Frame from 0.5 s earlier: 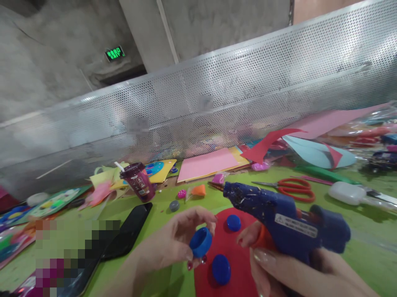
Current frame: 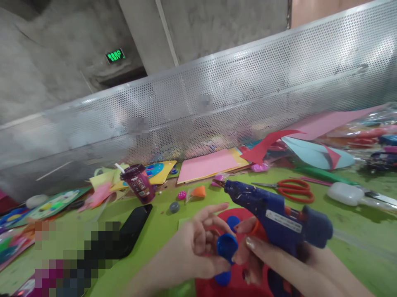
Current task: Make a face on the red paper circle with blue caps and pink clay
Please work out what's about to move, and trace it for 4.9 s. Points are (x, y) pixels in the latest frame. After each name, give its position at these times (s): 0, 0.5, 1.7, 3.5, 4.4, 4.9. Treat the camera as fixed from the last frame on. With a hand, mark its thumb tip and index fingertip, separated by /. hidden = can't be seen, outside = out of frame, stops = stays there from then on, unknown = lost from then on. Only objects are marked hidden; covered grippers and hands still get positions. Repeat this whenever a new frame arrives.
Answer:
dark blue hot glue gun: hidden (282, 216) (276, 216) hidden (278, 214) (281, 201)
blue bottle cap: (227, 247) (227, 239) (238, 252) (237, 255) (233, 243) (217, 219)
left hand: (228, 271)/(225, 208) (233, 264)/(219, 196) (252, 279)/(209, 193) (249, 273)/(207, 194) (244, 263)/(203, 190) (222, 226)/(195, 180)

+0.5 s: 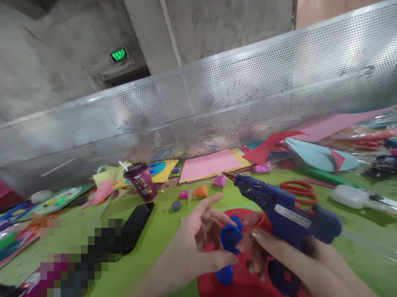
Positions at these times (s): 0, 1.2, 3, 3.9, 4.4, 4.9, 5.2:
dark blue hot glue gun: (287, 216) (280, 217) hidden (282, 214) (285, 202) (276, 206) (274, 210)
blue bottle cap: (231, 238) (241, 251) (241, 254) (236, 243) (220, 218) (233, 235) (235, 238)
left hand: (237, 263)/(222, 195) (256, 278)/(212, 192) (254, 272)/(211, 193) (248, 262)/(206, 189) (226, 225)/(198, 179) (241, 251)/(210, 194) (244, 253)/(211, 198)
right hand: (247, 227)/(253, 247) (248, 231)/(248, 230) unknown

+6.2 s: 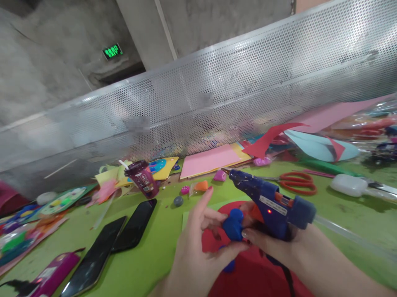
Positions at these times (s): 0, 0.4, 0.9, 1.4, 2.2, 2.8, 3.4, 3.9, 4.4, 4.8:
right hand: (248, 228)/(243, 230) (249, 227)/(240, 224) (250, 225)/(240, 221) (250, 228)/(241, 223) (246, 224)/(241, 222) (251, 226)/(245, 222) (251, 226)/(244, 225) (248, 223)/(243, 227) (253, 224)/(247, 223) (248, 226)/(243, 227)

